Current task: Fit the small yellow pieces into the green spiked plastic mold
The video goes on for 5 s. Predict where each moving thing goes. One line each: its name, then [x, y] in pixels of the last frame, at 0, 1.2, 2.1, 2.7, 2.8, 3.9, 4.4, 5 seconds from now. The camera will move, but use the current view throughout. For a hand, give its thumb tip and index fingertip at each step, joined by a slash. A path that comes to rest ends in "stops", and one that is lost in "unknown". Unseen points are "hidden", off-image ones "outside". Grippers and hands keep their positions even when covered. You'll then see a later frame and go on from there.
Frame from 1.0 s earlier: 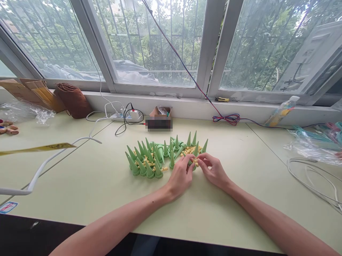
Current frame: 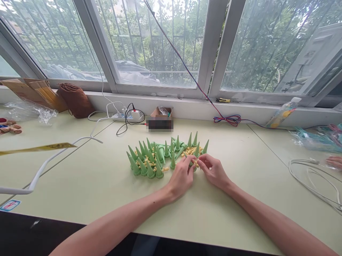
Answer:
right hand: [198, 161]/[197, 164] [198, 163]/[196, 163] [198, 162]/[200, 170] [198, 163]/[198, 166] [198, 163]/[199, 167] [198, 161]/[202, 171] stops

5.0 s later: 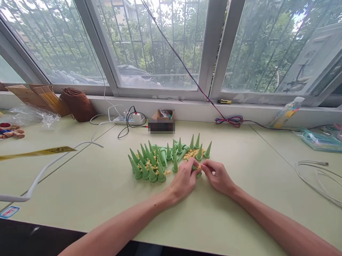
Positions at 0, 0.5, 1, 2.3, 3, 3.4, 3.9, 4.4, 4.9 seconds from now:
green plastic cone: [196, 170] [197, 169] [197, 170] hidden [189, 168] [186, 166] [181, 166] stops
left hand: [198, 169]/[199, 169] [198, 169]/[201, 169] [198, 170]/[202, 170] [195, 168]/[197, 165] [203, 180]/[208, 182] [197, 176]/[198, 176] [196, 174]/[197, 173] [202, 174]/[207, 155] [201, 169]/[205, 154]
right hand: [202, 165]/[204, 173] [203, 164]/[204, 173] [203, 165]/[208, 175] [202, 164]/[202, 167] [204, 170]/[202, 170] [202, 167]/[202, 168] [202, 167]/[204, 168] [207, 159]/[208, 162] [206, 159]/[206, 162]

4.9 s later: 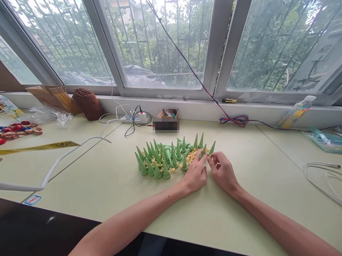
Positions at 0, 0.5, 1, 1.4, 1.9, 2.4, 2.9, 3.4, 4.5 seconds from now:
green plastic cone: [203, 153] [203, 163] stops
left hand: [205, 168]/[209, 153] [209, 167]/[208, 159] [207, 164]/[204, 153] [206, 164]/[203, 150] [207, 164]/[204, 151] [207, 163]/[206, 153] [208, 166]/[210, 162] stops
right hand: [209, 158]/[210, 161] [212, 155]/[212, 156] [210, 158]/[207, 158] [209, 158]/[207, 160] [209, 159]/[208, 158] [210, 159]/[209, 161] [209, 160]/[210, 166] stops

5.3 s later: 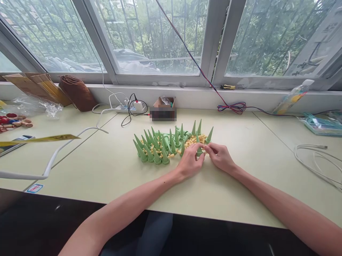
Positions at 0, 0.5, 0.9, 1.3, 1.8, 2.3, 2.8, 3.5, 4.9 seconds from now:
left hand: [205, 153]/[206, 150] [205, 154]/[207, 151] [205, 154]/[206, 150] [203, 151]/[205, 147] [203, 153]/[206, 149] [203, 152]/[205, 149] [203, 153]/[206, 150] [204, 153]/[206, 148] [204, 156]/[202, 140]

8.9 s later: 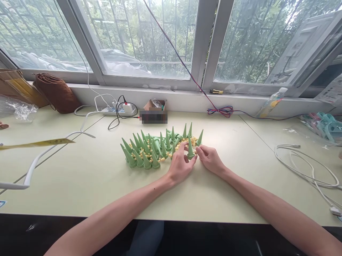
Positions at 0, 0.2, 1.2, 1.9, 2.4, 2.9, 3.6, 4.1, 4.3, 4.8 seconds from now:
left hand: [197, 156]/[192, 145] [197, 156]/[191, 145] [198, 157]/[193, 149] [196, 155]/[193, 152] [195, 157]/[192, 156] [193, 157]/[192, 156] [194, 148]/[194, 149] [199, 152]/[196, 152] [200, 155]/[197, 152] [199, 154]/[195, 148]
right hand: [197, 148]/[201, 157] [196, 149]/[199, 157] [197, 148]/[199, 157] [196, 149]/[197, 154] [197, 150]/[196, 152] [197, 149]/[197, 152] [195, 153]/[194, 150] [197, 149]/[200, 157] [198, 148]/[203, 157] [199, 147]/[199, 152]

